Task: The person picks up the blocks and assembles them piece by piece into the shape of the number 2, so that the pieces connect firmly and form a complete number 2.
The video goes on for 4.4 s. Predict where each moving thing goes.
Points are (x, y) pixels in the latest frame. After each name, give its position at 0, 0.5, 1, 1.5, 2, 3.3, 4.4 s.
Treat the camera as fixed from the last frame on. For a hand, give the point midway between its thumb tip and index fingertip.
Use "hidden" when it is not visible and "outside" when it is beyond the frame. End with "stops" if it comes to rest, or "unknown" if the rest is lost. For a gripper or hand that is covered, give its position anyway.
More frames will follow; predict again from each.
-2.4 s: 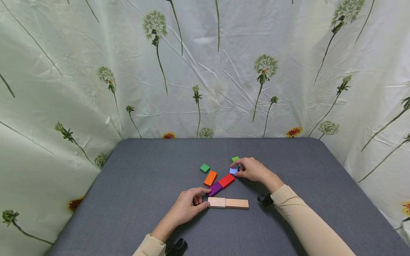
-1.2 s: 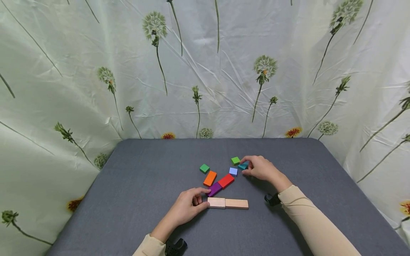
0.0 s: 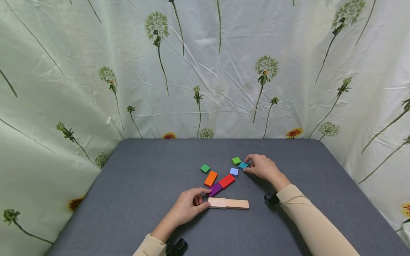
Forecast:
teal square block: (243, 166) (239, 164) (237, 164) (234, 163) stops
lime green square block: (236, 161) (233, 159) (229, 159) (227, 158) stops
right hand: (243, 168) (240, 167) (237, 165) (235, 164) stops

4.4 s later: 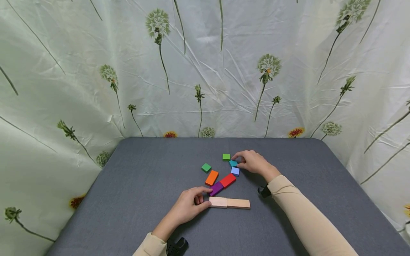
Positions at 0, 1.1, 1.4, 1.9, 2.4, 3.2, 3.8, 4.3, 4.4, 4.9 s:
right hand: (233, 164) (233, 159) (230, 158) (226, 157) stops

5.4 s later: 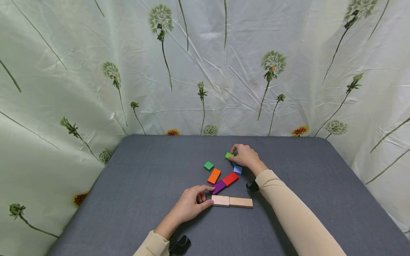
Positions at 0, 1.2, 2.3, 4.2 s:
right hand: (229, 157) (218, 165) (214, 173) (212, 174)

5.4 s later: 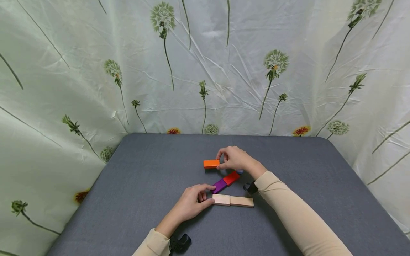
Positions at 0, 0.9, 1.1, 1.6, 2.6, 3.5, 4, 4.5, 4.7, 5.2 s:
orange rectangular block: (211, 164) (218, 153) (218, 153) (216, 156) (217, 155) stops
right hand: (216, 165) (221, 155) (221, 156) (220, 158) (221, 156) stops

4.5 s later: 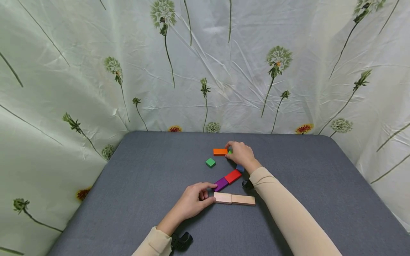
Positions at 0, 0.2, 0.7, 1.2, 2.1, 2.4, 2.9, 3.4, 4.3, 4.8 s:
right hand: (224, 153) (223, 152) (223, 153) (223, 153) (218, 157) (216, 160) (213, 163) (212, 164) (209, 164) (208, 163)

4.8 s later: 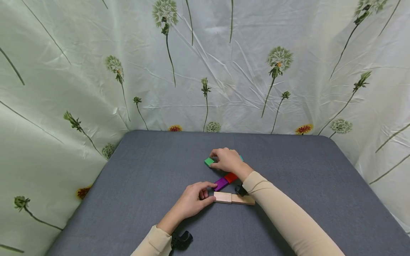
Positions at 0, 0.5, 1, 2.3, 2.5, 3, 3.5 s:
right hand: (208, 163) (206, 163) (206, 160) (207, 157) (207, 157) (208, 155) (215, 146)

